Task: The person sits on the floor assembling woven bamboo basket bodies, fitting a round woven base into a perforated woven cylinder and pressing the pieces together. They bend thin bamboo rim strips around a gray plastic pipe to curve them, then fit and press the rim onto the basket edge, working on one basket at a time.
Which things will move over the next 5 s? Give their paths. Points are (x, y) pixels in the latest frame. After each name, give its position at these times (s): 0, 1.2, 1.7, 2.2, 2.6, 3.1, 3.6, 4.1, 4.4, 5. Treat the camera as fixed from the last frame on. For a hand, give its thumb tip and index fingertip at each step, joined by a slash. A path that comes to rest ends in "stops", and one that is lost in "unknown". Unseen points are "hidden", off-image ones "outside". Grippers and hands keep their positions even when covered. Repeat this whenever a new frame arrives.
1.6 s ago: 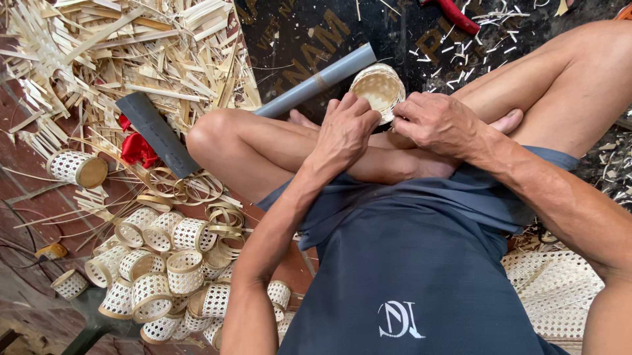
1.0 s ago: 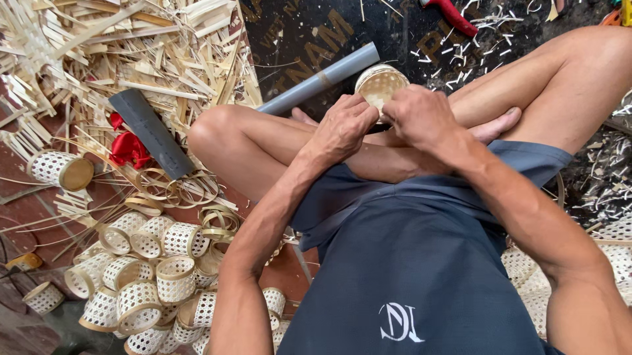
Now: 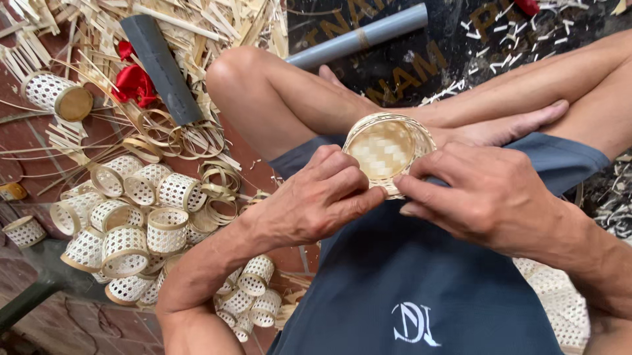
small woven bamboo basket: (389, 153) (414, 176) (412, 193) (412, 190) (416, 192) (423, 208) (435, 202) (435, 200) (432, 198) (427, 197)
left hand: (361, 212)/(386, 188) (389, 238)/(405, 216) (397, 238)/(405, 224) (393, 231)/(405, 220) (384, 248)/(402, 230) (390, 263)/(410, 247) (403, 269)/(411, 252) (402, 242)/(422, 235) (397, 232)/(415, 228) (394, 236)/(396, 228)
right hand: (415, 203)/(404, 180) (444, 231)/(433, 216) (430, 173)/(430, 147) (432, 167)/(425, 148) (482, 202)/(473, 182) (457, 259)/(460, 237) (461, 266)/(458, 250) (450, 250)/(453, 244) (444, 250)/(442, 234) (445, 243)/(437, 231)

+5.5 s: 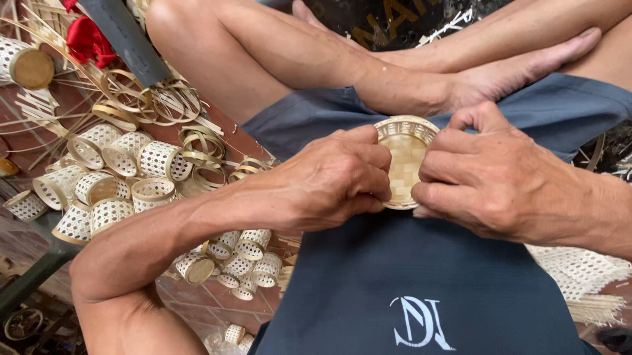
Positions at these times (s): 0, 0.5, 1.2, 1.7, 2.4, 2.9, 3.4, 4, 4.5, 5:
small woven bamboo basket: (405, 161) (405, 157) (416, 147) (419, 147) (410, 173) (412, 156) (407, 165) (406, 162) (404, 160) (399, 145)
left hand: (379, 213)/(379, 205) (383, 210)/(385, 206) (388, 153)/(399, 136) (404, 211)/(401, 198) (397, 224)/(404, 213) (389, 208)/(399, 193) (390, 199)/(393, 183) (387, 204)/(401, 186) (388, 204)/(408, 188) (387, 189)/(401, 176)
right hand: (421, 212)/(420, 193) (423, 212)/(419, 189) (454, 195)/(445, 175) (437, 200)/(435, 184) (432, 219)/(440, 209) (427, 204)/(434, 188) (424, 193)/(438, 187) (420, 203)/(436, 197) (417, 211)/(431, 201) (403, 198)/(405, 181)

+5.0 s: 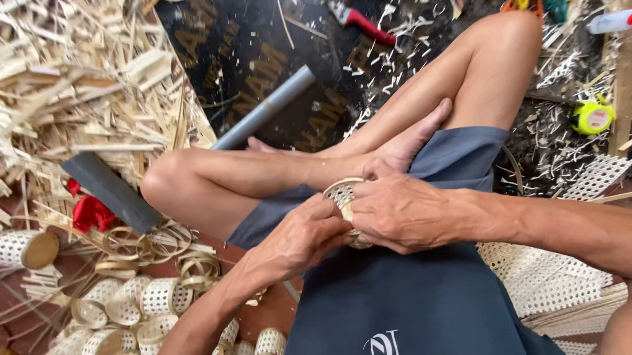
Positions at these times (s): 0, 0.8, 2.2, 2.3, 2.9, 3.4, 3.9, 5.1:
small woven bamboo basket: (345, 205) (360, 207) (331, 186) (331, 185) (331, 192) (325, 197) stops
left hand: (350, 240)/(355, 227) (355, 241)/(356, 228) (334, 188)/(313, 167) (331, 187)/(314, 168) (335, 216)/(319, 196) (319, 213)/(309, 201) (311, 196)/(306, 187) (317, 231)/(318, 211)
right hand: (362, 243)/(358, 229) (377, 250)/(389, 236) (344, 168)/(335, 162) (341, 168)/(340, 163) (357, 196)/(349, 175) (347, 190)/(344, 173) (326, 184)/(323, 175) (358, 216)/(346, 199)

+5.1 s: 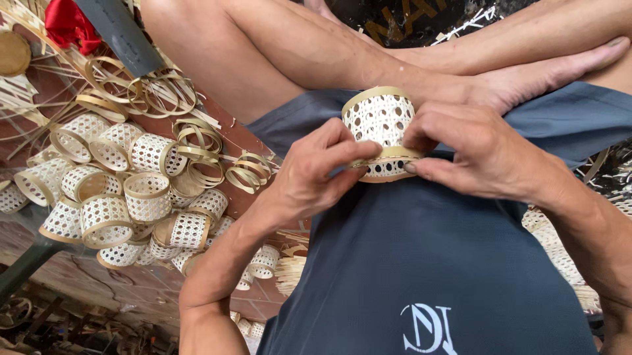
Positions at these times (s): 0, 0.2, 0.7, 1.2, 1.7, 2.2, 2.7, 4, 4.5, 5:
small woven bamboo basket: (382, 133) (384, 131) (387, 108) (384, 123) (402, 164) (402, 154) (402, 77) (451, 28) (442, 33) (444, 28)
left hand: (359, 167)/(374, 147) (363, 154)/(389, 136) (357, 103)/(361, 71) (350, 89)/(367, 60) (359, 129)/(374, 126) (382, 158)/(379, 153) (393, 129)/(388, 116) (441, 4)/outside outside outside
right hand: (417, 168)/(414, 144) (410, 150)/(411, 132) (438, 82)/(433, 72) (430, 89)/(410, 74) (443, 107)/(440, 120) (426, 135)/(433, 128) (474, 74)/(466, 55) outside outside outside

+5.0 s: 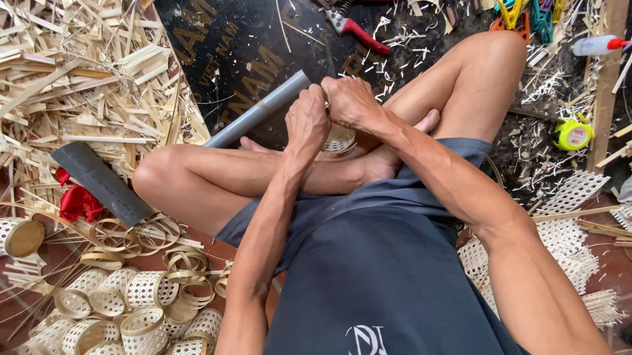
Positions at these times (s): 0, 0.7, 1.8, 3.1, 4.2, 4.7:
small woven bamboo basket: (338, 131) (339, 133) (332, 133) (335, 145) (325, 134) (308, 157)
left hand: (321, 101)/(318, 97) (322, 97)/(319, 93) (311, 102)/(309, 101) (316, 118)/(314, 113) (309, 167)/(292, 119) (339, 200)/(275, 129)
right hand: (328, 98)/(333, 95) (323, 95)/(331, 91) (322, 101)/(326, 97) (326, 114)/(331, 109) (339, 108)/(343, 109) (351, 123)/(344, 123)

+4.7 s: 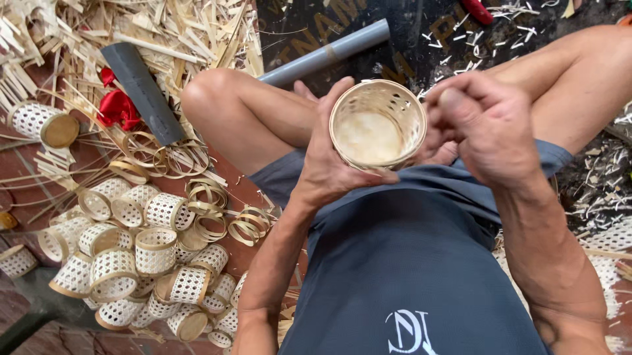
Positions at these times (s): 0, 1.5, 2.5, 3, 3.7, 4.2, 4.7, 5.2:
small woven bamboo basket: (378, 125) (362, 159) (377, 268) (357, 245) (360, 207) (381, 197) (394, 194) (380, 181)
left hand: (397, 182)/(350, 84) (370, 160)/(341, 142) (355, 320)/(384, 224) (346, 301)/(358, 206) (357, 266)/(347, 162) (381, 251)/(369, 151) (400, 247)/(390, 146) (340, 209)/(393, 145)
right hand: (440, 99)/(429, 97) (387, 163)/(391, 157) (402, 265)/(404, 239) (416, 216)/(410, 205) (415, 208)/(408, 196) (395, 203)/(405, 166) (408, 204)/(398, 184) (441, 133)/(435, 123)

